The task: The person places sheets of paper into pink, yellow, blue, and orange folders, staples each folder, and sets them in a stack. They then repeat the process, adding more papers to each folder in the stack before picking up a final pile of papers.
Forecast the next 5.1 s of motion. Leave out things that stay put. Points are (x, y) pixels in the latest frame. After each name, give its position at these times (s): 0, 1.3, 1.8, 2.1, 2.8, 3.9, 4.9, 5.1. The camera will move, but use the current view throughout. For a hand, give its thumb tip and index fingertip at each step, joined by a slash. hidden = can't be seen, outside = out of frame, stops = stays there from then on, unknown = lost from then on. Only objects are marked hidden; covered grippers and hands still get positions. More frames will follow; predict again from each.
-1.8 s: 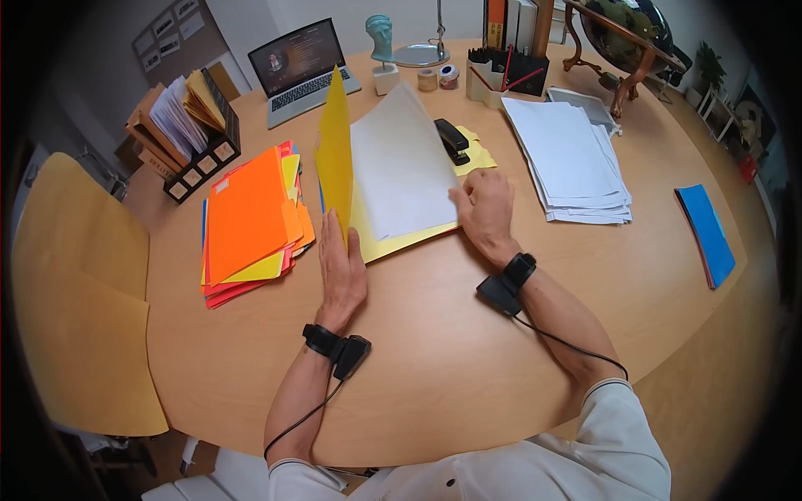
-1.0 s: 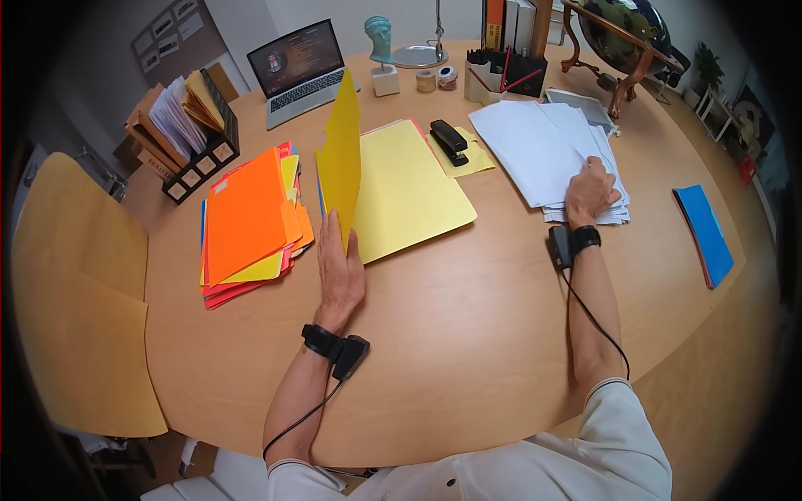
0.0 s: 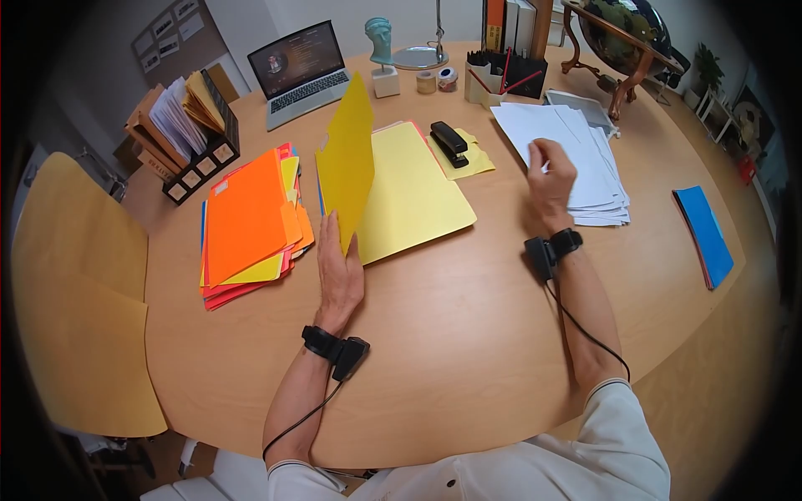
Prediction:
yellow folder with label: (382, 185) (369, 175) (377, 157) (380, 137) (377, 142) (228, 195) (252, 218) (252, 218)
red folder: hidden (401, 238) (401, 238) (401, 238) (401, 238) (401, 238) (387, 188) (387, 188)
left hand: (353, 228)/(333, 212) (322, 230)/(309, 224) (337, 232)/(316, 211) (342, 234)/(329, 215) (362, 239)/(356, 228) (219, 243)/(220, 245) (382, 259)/(344, 219) (380, 254)/(343, 220)
right hand: (532, 148)/(534, 146) (456, 185)/(459, 190) (447, 192)/(456, 191) (448, 201)/(459, 185) (449, 199)/(462, 209) (456, 198)/(453, 195) (455, 207)/(453, 188) (454, 208)/(453, 187)

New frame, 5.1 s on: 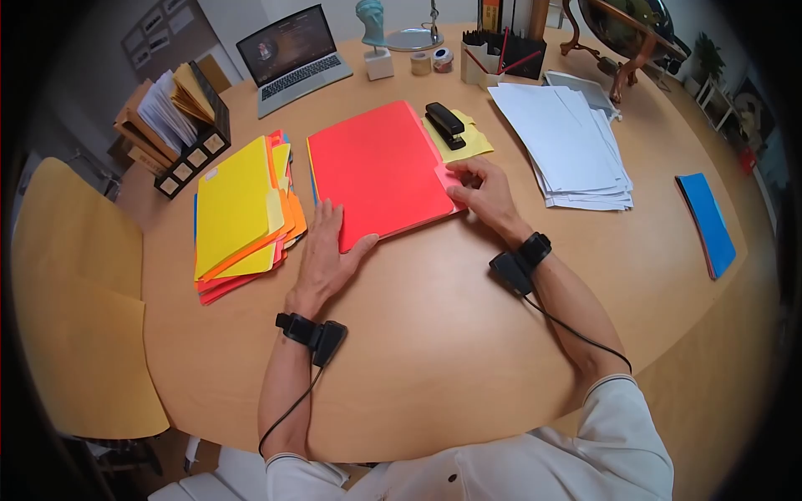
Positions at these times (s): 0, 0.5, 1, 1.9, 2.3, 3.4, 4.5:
red folder: (378, 172) (374, 166) (354, 161) (331, 175) (344, 168) (364, 171) (276, 164)
white sheet of paper: hidden (399, 201) (399, 201) (443, 131) (531, 124) (548, 135) (548, 135)
left hand: (374, 241)/(336, 206) (351, 224)/(336, 206) (341, 230)/(333, 218) (315, 221)/(317, 247) (316, 222)/(317, 247) (297, 220)/(300, 205) (265, 212)/(265, 209)
right hand: (451, 191)/(450, 170) (443, 194)/(450, 175) (425, 212)/(460, 201) (511, 155)/(514, 160) (574, 153)/(576, 155) (584, 131)/(592, 122) (448, 185)/(449, 176)

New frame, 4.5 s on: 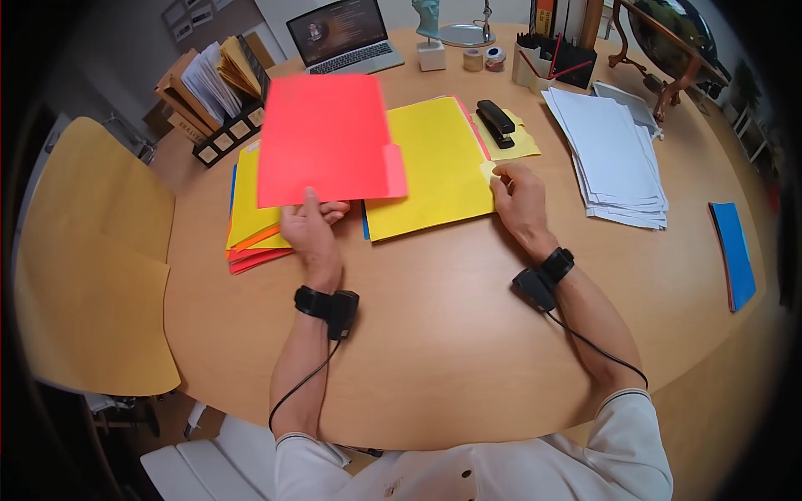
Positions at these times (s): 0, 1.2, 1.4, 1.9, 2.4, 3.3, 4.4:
red folder: (327, 140) (268, 183) stops
plain yellow folder: (432, 167) (423, 163) (423, 161) (400, 149) (338, 138) (383, 159) (402, 162)
white sheet of paper: hidden hidden hidden (443, 182) (443, 182) (512, 155) (604, 148)
left hand: (309, 187)/(309, 184) (423, 237)/(391, 188) (431, 238)/(390, 185) (400, 210)/(380, 186) (365, 203)/(367, 214) (363, 202)/(365, 206) (355, 199)/(357, 203)
right hand: (494, 182)/(496, 173) (499, 184)/(500, 171) (487, 178)/(498, 169) (484, 170)/(494, 172) (469, 195)/(494, 197) (586, 152)/(589, 154) (652, 184)/(654, 185)

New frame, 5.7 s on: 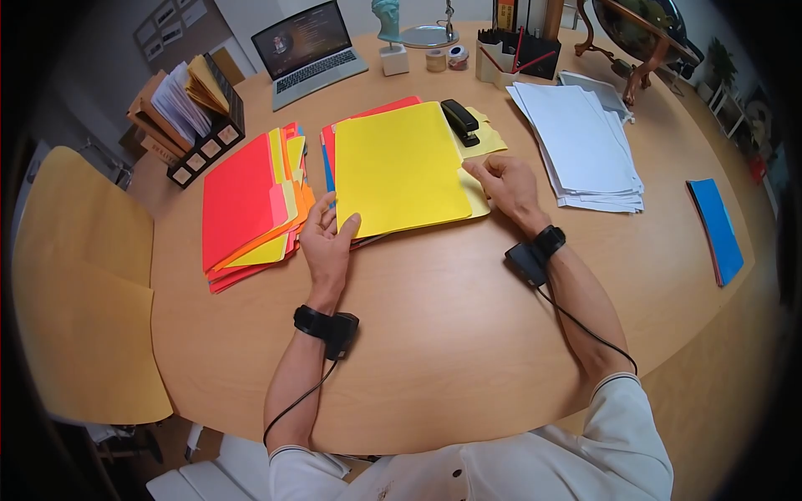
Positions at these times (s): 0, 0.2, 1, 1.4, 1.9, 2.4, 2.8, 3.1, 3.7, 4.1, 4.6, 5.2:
plain yellow folder: (401, 168) (394, 154) (399, 127) (309, 124) (248, 192) (242, 196) stops
red folder with label: (376, 110) (376, 110) (376, 110) (376, 110) (376, 110) (376, 110) (376, 110) (393, 163) (370, 153) (356, 143) (319, 141) (309, 150)
white sheet of paper: hidden hidden hidden hidden hidden hidden hidden hidden (392, 175) (392, 175) (392, 175) (390, 150)
left hand: (356, 216)/(338, 192) (352, 215)/(326, 187) (376, 224)/(378, 217) (288, 210)/(296, 210) (229, 228)/(241, 221) (239, 210)/(266, 218) (394, 233)/(361, 198) (389, 228)/(354, 194) (356, 207)/(347, 194) (339, 205)/(344, 204) (329, 206)/(335, 238) (323, 206)/(328, 238)
right hand: (469, 165)/(484, 183) (463, 173)/(479, 183) (464, 171)/(462, 181) (473, 160)/(468, 160) (476, 166)/(474, 165) (474, 170)/(474, 162) (476, 174)/(472, 162) (469, 174)/(472, 161) (443, 197)/(462, 167) (439, 203)/(469, 183) (438, 201)/(466, 184) (450, 187)/(462, 185)

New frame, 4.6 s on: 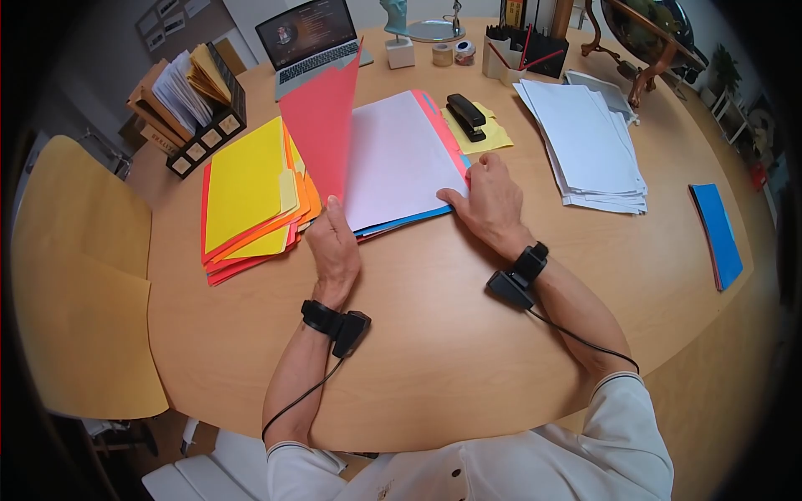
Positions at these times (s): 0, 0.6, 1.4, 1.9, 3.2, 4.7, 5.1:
red folder with label: (326, 132) (317, 140) (344, 147) (362, 152) (393, 155) (248, 199) (248, 199)
white sheet of paper: (400, 160) (403, 141) (539, 125) (575, 135) stops
blue folder: (405, 220) (405, 220) (405, 220) (405, 220) (405, 220) (405, 220) (378, 139)
right hand: (444, 196)/(473, 180) (457, 182)/(468, 181) (600, 152)/(610, 135) (621, 171)/(634, 157) (451, 183)/(465, 170) (459, 181)/(468, 163) (439, 194)/(468, 173)

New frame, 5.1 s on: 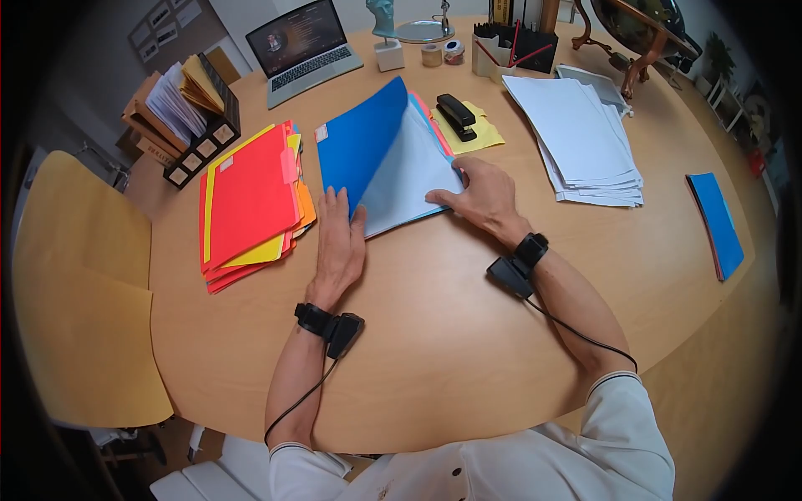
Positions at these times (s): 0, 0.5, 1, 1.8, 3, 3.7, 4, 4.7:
blue folder: (363, 144) (304, 158) (301, 153) (337, 162) (345, 163) (387, 160) (397, 167) (344, 131)
white sheet of paper: (407, 175) (407, 175) (385, 166) (436, 123) (568, 130) stops
left hand: (362, 214)/(341, 192) (313, 205)/(328, 213) (314, 206)/(328, 217) (314, 206)/(326, 207) (313, 206)/(328, 228) (344, 210)/(326, 189) (375, 220)/(338, 185) (306, 201)/(284, 183)
right hand: (430, 196)/(459, 173) (434, 201)/(467, 188) (433, 200)/(463, 179) (499, 149)/(511, 151) (622, 156)/(627, 161) (542, 116)/(547, 114) (474, 152)/(482, 156) (458, 172)/(472, 163)

